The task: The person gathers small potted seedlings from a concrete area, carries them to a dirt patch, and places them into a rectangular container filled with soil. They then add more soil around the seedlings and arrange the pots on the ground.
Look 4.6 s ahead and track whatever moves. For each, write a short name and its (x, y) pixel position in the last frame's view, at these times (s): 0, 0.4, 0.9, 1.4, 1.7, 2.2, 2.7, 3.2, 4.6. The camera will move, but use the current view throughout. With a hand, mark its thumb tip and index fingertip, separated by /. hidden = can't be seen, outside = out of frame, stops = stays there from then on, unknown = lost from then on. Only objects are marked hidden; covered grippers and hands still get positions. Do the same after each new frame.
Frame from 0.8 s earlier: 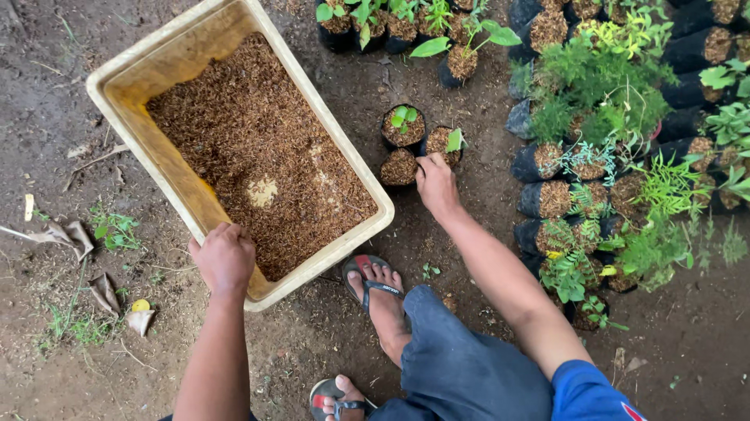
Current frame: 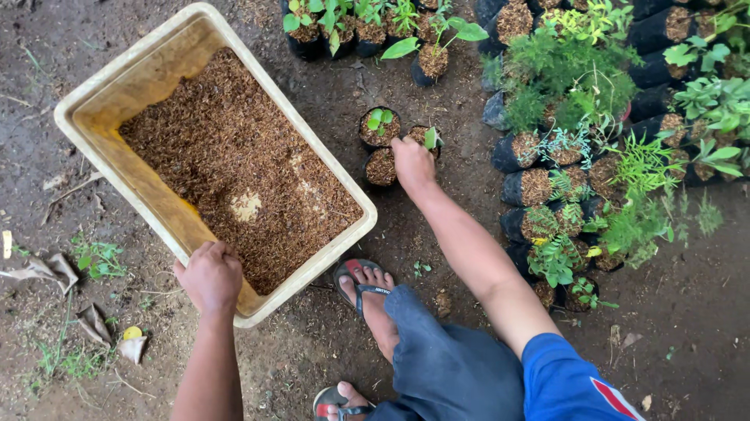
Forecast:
black seedling bag with small round leaves: (379, 127) (385, 134) (560, 236) (667, 334) (645, 303) stops
black seedling bag with a single broad leaf: (424, 141) (434, 146) (589, 346) (707, 375) (657, 341) (647, 342) (647, 342) (652, 344) (589, 302)
black seedling bag with a thin sprout: (381, 168) (389, 177) (536, 299) (634, 369) (597, 318) (587, 315) (585, 358) (620, 413) (620, 413)
left hand: (222, 252)/(229, 254) (214, 254)/(221, 261) (270, 201)/(280, 203) (400, 291)/(412, 277) (435, 328)/(441, 315) (515, 380)/(513, 368) (604, 344)/(594, 333) (658, 335)/(633, 321) (625, 316)/(615, 328)
right hand: (401, 149)/(397, 148) (408, 158)/(403, 155) (586, 281)/(584, 269) (680, 363)/(671, 361) (635, 330)/(630, 322) (584, 343)/(567, 345) (576, 369)/(559, 373) (594, 410)/(573, 401) (553, 386)/(542, 377)

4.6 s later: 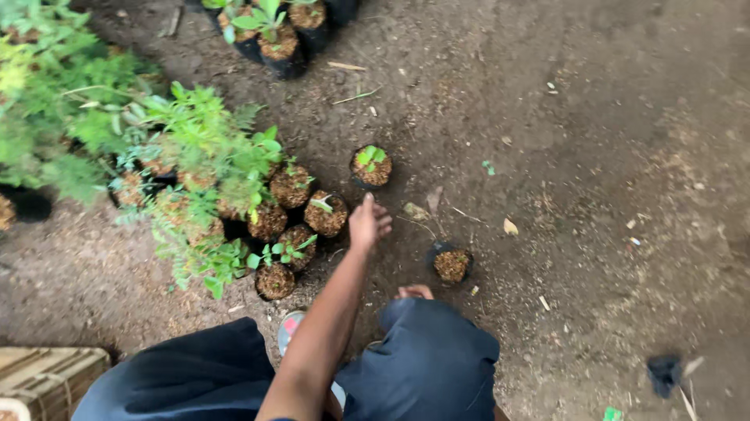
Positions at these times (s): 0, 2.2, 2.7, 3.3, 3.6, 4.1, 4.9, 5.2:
black seedling bag with small round leaves: (371, 166) outside outside outside outside outside outside outside
black seedling bag with a thin sprout: (449, 264) outside outside outside outside outside outside outside
left hand: (366, 191)/(379, 203) outside outside outside outside outside outside outside
right hand: (413, 279)/(407, 276) outside/(728, 2) outside outside outside outside outside outside

